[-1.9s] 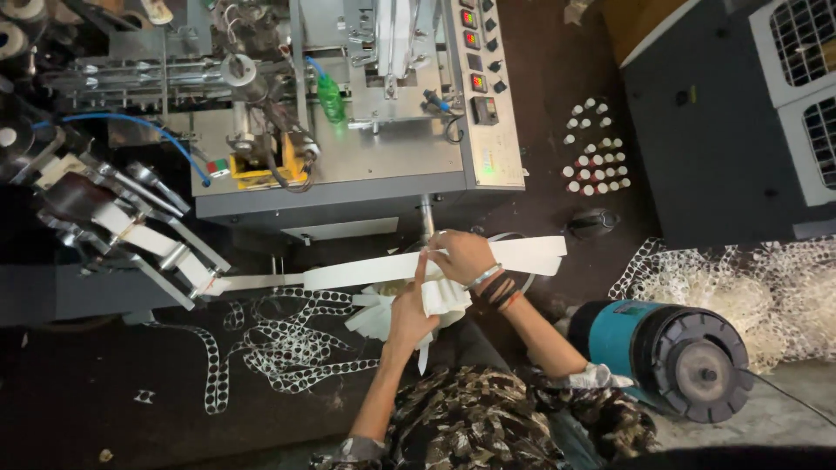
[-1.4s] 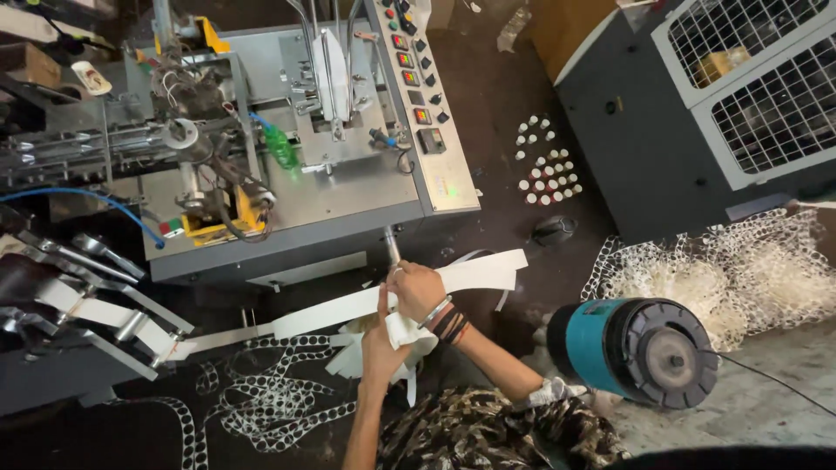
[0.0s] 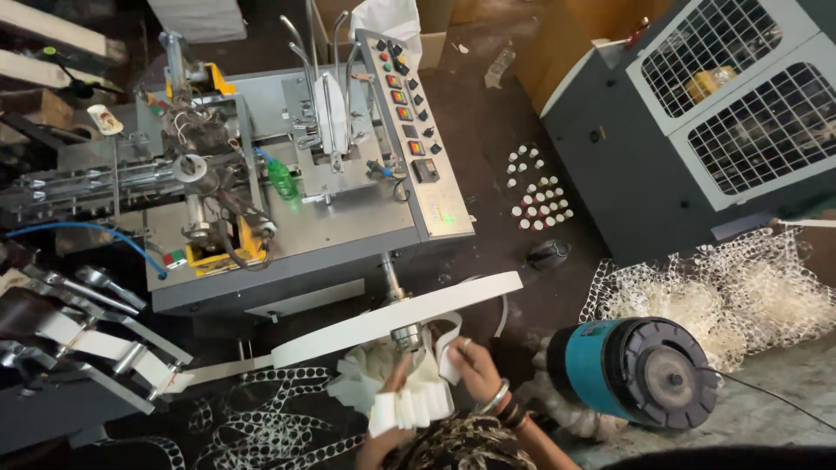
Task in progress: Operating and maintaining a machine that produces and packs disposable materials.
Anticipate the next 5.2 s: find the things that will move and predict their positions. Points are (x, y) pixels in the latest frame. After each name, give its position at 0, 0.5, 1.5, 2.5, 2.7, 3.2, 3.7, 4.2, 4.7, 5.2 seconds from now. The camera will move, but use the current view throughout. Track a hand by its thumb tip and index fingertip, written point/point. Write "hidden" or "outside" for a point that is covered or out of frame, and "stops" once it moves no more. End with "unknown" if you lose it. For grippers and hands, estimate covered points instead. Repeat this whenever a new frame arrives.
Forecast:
bundle of white paper strip: (398, 386) (388, 407) (355, 430) outside outside outside outside outside outside outside
left hand: (421, 401)/(404, 352) (412, 405)/(411, 380) outside/(385, 467) outside outside outside outside outside outside outside
right hand: (452, 352)/(448, 355) (421, 360)/(415, 364) (368, 387)/(345, 357) outside outside outside outside outside outside outside

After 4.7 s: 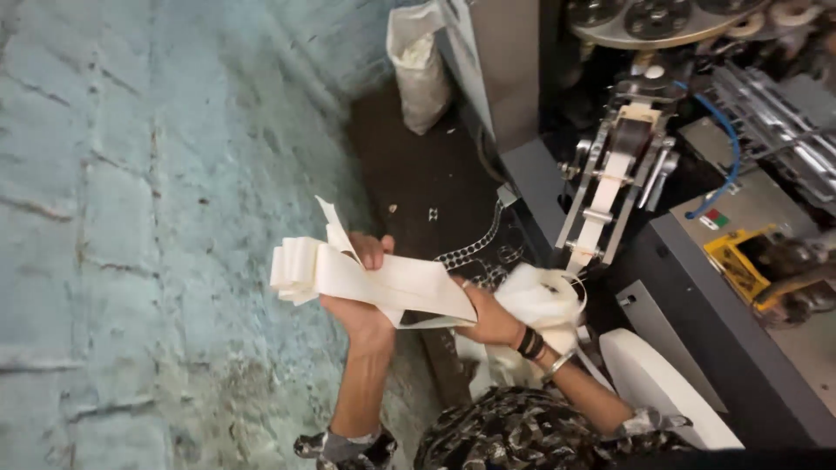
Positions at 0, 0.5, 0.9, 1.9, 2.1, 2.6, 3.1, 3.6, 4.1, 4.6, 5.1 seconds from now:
bundle of white paper strip: (411, 287) (417, 288) (429, 303) (476, 354) (480, 352) (504, 327) (435, 327) (447, 331) (451, 310) (472, 285) (432, 295)
left hand: (326, 261)/(353, 251) (312, 299)/(314, 281) (373, 372)/(329, 363) (456, 329)/(435, 293) (467, 328)/(456, 287) (498, 308)/(484, 283) (389, 303)/(404, 293) (431, 363)/(448, 357) (364, 301)/(361, 290) (480, 335)/(455, 330) (444, 356)/(423, 341)
right hand: (450, 322)/(441, 281) (447, 288)/(437, 246) (435, 298)/(418, 256) (483, 400)/(479, 281) (479, 399)/(459, 294) (482, 343)/(475, 309) (510, 385)/(520, 291) (450, 339)/(453, 311) (545, 337)/(566, 264) (499, 322)/(484, 313) (466, 346)/(456, 317)

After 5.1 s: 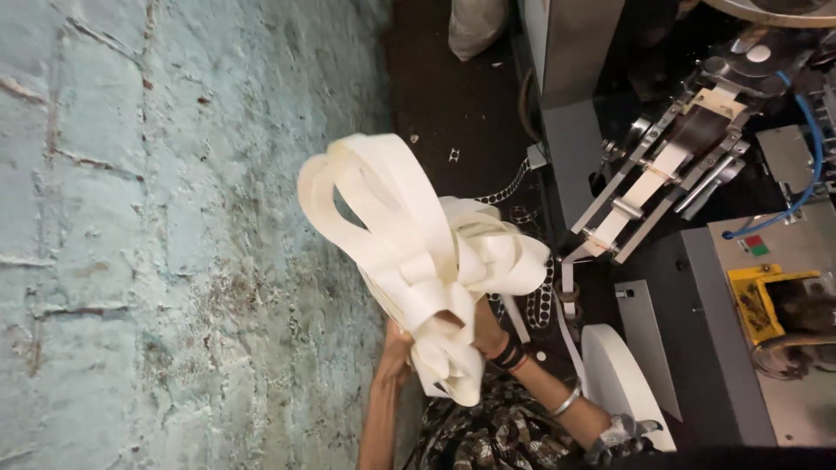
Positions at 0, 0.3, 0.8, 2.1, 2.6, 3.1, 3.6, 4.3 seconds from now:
bundle of white paper strip: (425, 258) (437, 255) (445, 245) (323, 156) (358, 125) (405, 133) (365, 124) (408, 148)
left hand: (423, 321)/(408, 298) (454, 340)/(436, 286) (446, 307)/(438, 275) (314, 186)/(316, 163) (349, 142)/(324, 119) (376, 135)/(375, 117) (365, 123)/(345, 109) (384, 165)/(393, 151)
right hand: (446, 319)/(443, 287) (446, 317)/(444, 296) (439, 308)/(436, 285) (334, 76)/(325, 37) (427, 172)/(413, 161) (401, 80)/(398, 75) (423, 176)/(421, 173) (395, 99)/(387, 89)

